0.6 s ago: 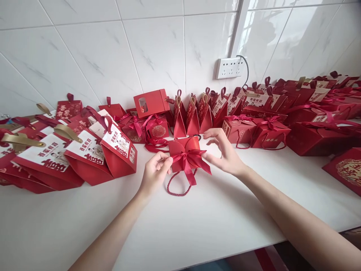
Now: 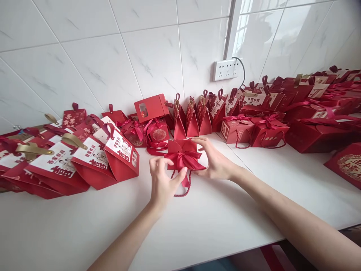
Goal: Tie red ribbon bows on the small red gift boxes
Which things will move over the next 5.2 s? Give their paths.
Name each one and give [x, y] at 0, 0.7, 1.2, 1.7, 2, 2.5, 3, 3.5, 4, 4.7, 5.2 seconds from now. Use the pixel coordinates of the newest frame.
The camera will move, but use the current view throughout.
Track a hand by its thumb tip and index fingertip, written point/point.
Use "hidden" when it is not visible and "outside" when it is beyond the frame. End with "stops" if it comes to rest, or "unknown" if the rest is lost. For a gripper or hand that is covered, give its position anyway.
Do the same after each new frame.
small red gift box with ribbon and cord handles: [183, 156] [187, 149] [183, 153] [181, 156] [179, 157] [179, 160] [185, 151] [211, 149] [226, 147] [300, 181] [286, 202]
left hand: [182, 167]/[171, 167] [164, 164]/[166, 168] [159, 159]/[165, 155] [176, 168]/[177, 171] [185, 176]/[188, 183] [186, 186]/[189, 191] [160, 159]/[158, 163] [170, 167]/[166, 172] [172, 165]/[168, 153] [289, 192]/[283, 140] [223, 179]/[237, 167]
right hand: [194, 169]/[190, 141] [199, 163]/[195, 137] [195, 169]/[193, 139] [193, 173]/[190, 142] [190, 175]/[191, 143] [193, 176]/[194, 146] [195, 170]/[198, 135] [231, 133]/[215, 144] [249, 135]/[227, 145] [294, 169]/[261, 172] [308, 171]/[265, 186]

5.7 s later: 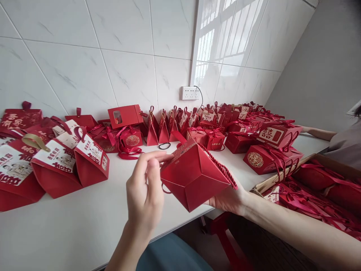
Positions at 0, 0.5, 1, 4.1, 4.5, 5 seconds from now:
small red gift box with ribbon and cord handles: [195, 175] [201, 168] [213, 159] hidden hidden hidden
small red gift box with ribbon and gold lettering: [215, 140] [215, 140] [215, 140] [215, 140] [213, 141] [190, 133]
left hand: [157, 162]/[167, 156] [216, 212]/[206, 173] [237, 270]/[237, 258] [194, 211]/[201, 191] [211, 218]/[204, 192] [194, 205]/[192, 178]
right hand: [213, 160]/[192, 171] [208, 161]/[192, 162] [222, 155]/[209, 159] [271, 165]/[280, 165] [205, 140]/[211, 134] [185, 133]/[196, 109]

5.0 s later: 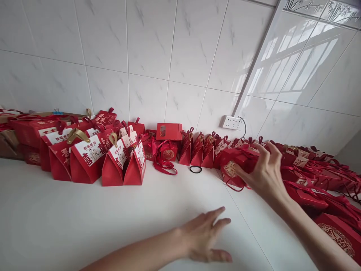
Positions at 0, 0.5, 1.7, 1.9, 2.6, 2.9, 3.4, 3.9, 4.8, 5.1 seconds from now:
small red gift box with ribbon and gold lettering: [237, 166] [182, 173] [189, 183] [191, 182] [196, 180] [194, 182] [196, 194] [198, 200] [198, 204] [198, 205]
red and white triangular gift bag: [136, 163] [136, 163] [136, 163] [136, 163] [139, 156] [158, 162] stops
left hand: [229, 263]/[229, 222] [168, 169]/[167, 162] [180, 175]/[177, 168] [186, 185]/[180, 169] [149, 160]/[140, 154] [172, 167]/[168, 159] [186, 181]/[186, 179] [192, 189]/[194, 192] [193, 186]/[190, 191] [195, 194]/[193, 194]
right hand: [232, 164]/[251, 143] [197, 186]/[203, 165] [201, 177]/[197, 172] [203, 176]/[199, 173] [238, 169]/[239, 181] [230, 167]/[218, 173] [199, 187]/[197, 187] [198, 185]/[198, 192] [194, 196]/[194, 194] [196, 190]/[195, 195]

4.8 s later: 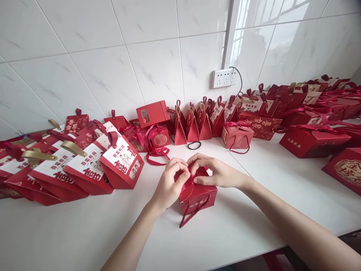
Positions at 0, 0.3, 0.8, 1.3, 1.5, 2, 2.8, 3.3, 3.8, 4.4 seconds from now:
small red gift box with ribbon and gold lettering: [197, 190] [196, 192] [195, 195] [196, 193] [197, 195] [196, 193] [199, 198] stops
left hand: [189, 168]/[188, 175] [193, 177]/[192, 177] [189, 178]/[189, 183] [189, 181]/[184, 182] [188, 175]/[182, 177] [185, 170]/[188, 169] [184, 177]/[179, 182] [179, 166]/[172, 171] [148, 152]/[149, 161] [150, 141]/[149, 147]
right hand: [193, 179]/[193, 177] [192, 174]/[194, 177] [192, 186]/[195, 184] [193, 184]/[195, 184] [195, 184]/[198, 184] [193, 182]/[194, 181] [197, 182]/[202, 182] [204, 185]/[208, 185] [207, 154]/[205, 161] [229, 122]/[227, 125]

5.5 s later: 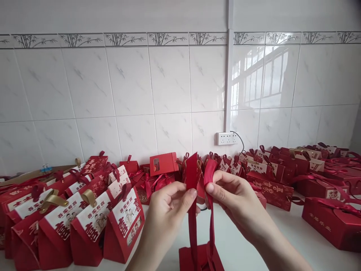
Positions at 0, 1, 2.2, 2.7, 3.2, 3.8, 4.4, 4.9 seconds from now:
small red gift box with ribbon and gold lettering: [201, 260] outside outside outside outside outside outside outside
left hand: [197, 188]/[196, 199] [196, 191]/[201, 200] [186, 187]/[196, 200] [190, 188]/[198, 207] [186, 184]/[193, 200] [136, 242]/[132, 251] outside outside
right hand: [206, 189]/[208, 191] [202, 201]/[207, 202] [200, 207]/[201, 204] [205, 211]/[195, 205] [209, 191]/[209, 188] [277, 236]/[280, 235] [286, 270]/[287, 265] [222, 261]/outside

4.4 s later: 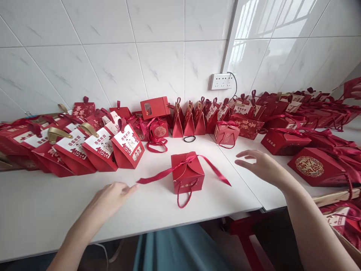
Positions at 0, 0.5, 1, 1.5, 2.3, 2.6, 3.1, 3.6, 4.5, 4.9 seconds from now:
left hand: [141, 183]/[131, 190] [174, 167]/[165, 179] [171, 165]/[161, 172] [168, 170]/[160, 175] [166, 172]/[156, 177] [169, 168]/[168, 178] [173, 171]/[164, 177] [172, 172]/[163, 175] unknown
right hand: [234, 158]/[235, 159] [195, 156]/[202, 168] [202, 162]/[211, 171] [207, 159]/[220, 169] [210, 164]/[224, 171] [209, 159]/[211, 174] [204, 165]/[214, 177] [206, 166]/[216, 177] [184, 153]/[183, 161] [179, 156]/[180, 149]

